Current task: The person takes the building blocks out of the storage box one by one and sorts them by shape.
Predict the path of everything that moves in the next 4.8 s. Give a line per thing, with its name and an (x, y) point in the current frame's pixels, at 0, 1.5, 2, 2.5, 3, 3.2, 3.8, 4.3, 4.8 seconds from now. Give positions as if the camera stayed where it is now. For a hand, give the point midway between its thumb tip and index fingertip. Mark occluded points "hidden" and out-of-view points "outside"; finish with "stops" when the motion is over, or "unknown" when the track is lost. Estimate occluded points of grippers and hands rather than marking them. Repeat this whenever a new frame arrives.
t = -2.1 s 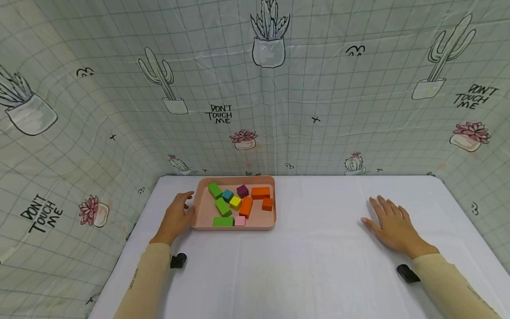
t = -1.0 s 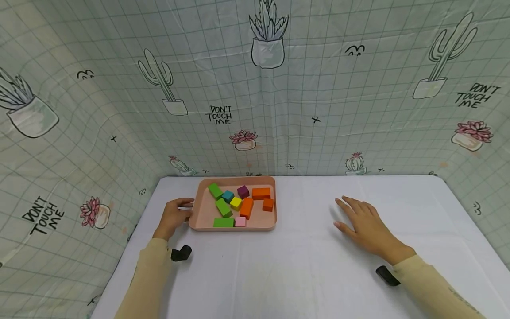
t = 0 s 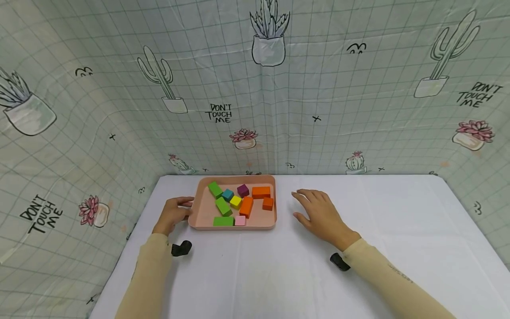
orange cube: (268, 204) (266, 205) (266, 205) (264, 207) (285, 197) (295, 195) (303, 193) stops
right hand: (295, 203) (265, 202) (267, 203) (265, 205) (284, 196) (295, 194) (303, 192) stops

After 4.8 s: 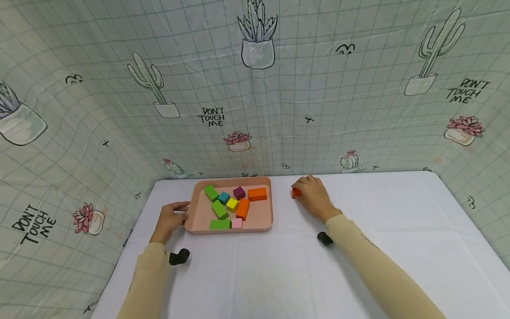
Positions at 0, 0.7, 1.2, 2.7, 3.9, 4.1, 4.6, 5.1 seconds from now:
long orange block: (257, 194) (257, 194) (257, 194) (256, 197) (271, 189) (280, 191) (295, 203) (299, 212)
right hand: (296, 192) (270, 192) (260, 195) (258, 196) (271, 189) (281, 191) (296, 201) (300, 209)

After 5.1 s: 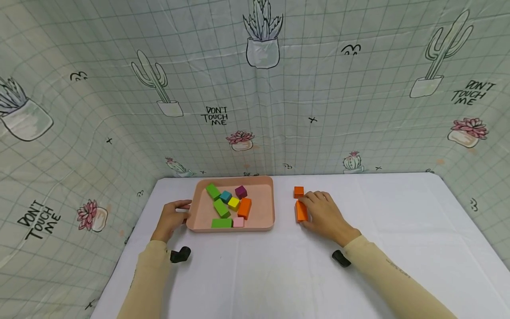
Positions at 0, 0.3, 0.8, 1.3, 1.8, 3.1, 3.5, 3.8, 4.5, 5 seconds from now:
long orange block: (244, 208) (244, 208) (244, 208) (244, 208) (244, 208) (242, 208) (245, 208) (247, 208) (259, 205) (285, 200)
right hand: (302, 209) (301, 212) (300, 212) (296, 208) (272, 205) (245, 204) (247, 205) (249, 207) (260, 205) (288, 198)

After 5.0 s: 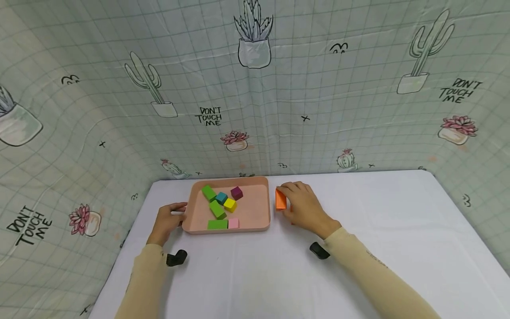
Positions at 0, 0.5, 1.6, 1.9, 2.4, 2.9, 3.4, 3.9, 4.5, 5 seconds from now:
long orange block: (280, 199) (310, 200) (311, 214) stops
right hand: (283, 197) (311, 199) (311, 212) (310, 212) (293, 209) (268, 213) (250, 215) (241, 221) (237, 223) (244, 220)

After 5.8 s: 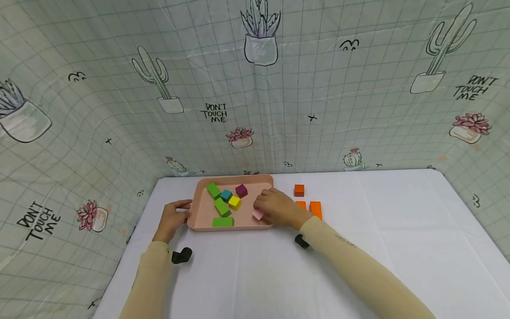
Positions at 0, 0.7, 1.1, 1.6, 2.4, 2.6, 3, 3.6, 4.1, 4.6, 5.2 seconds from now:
pink cube: (258, 214) (283, 196) (303, 187) (314, 188) (313, 191) stops
right hand: (260, 212) (288, 194) (308, 186) (317, 187) (316, 189) (315, 189) (311, 186) (283, 192) (266, 193) (254, 194) (249, 191)

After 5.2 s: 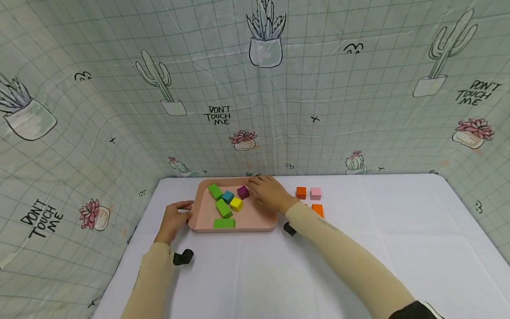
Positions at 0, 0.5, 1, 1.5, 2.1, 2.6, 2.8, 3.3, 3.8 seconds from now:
purple cube: (243, 192) (243, 192) (242, 194) (247, 199) (254, 205) (261, 198) (267, 194) (289, 188) (317, 185)
right hand: (251, 191) (249, 191) (246, 195) (250, 199) (254, 204) (261, 200) (267, 196) (290, 189) (317, 185)

